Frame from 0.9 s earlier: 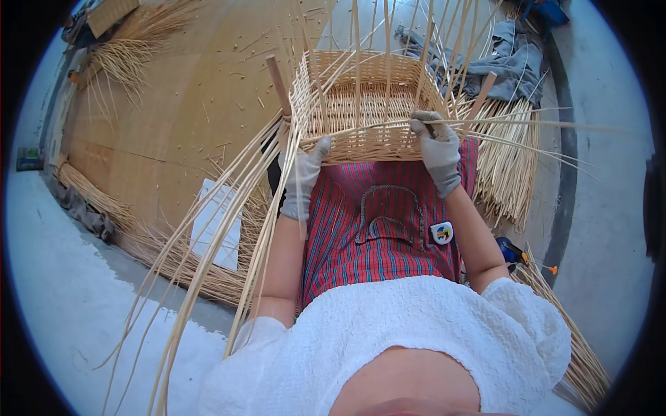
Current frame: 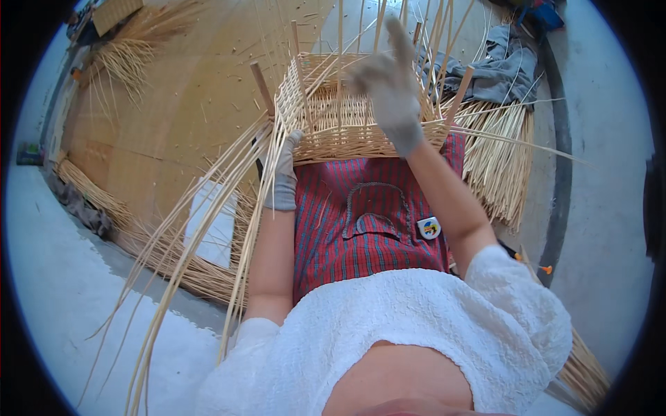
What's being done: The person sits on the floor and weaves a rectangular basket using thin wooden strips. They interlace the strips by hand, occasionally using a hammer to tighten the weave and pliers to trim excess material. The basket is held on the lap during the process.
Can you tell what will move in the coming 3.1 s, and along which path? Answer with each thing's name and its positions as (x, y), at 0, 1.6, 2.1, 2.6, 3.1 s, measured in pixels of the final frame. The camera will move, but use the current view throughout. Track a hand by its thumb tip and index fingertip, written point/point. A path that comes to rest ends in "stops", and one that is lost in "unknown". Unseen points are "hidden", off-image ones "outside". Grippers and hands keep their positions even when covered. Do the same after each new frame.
thin weaving strips: (463, 132) (481, 123) (486, 130) (473, 130) (481, 129)
left hand: (292, 131)/(278, 121) (352, 103)/(328, 82) (375, 111)/(370, 94) (394, 112)/(382, 105) (279, 163)/(259, 144)
right hand: (364, 72)/(367, 45) (420, 113)/(412, 114) (458, 120)/(457, 117) (453, 139)/(457, 130) (289, 112)/(313, 79)

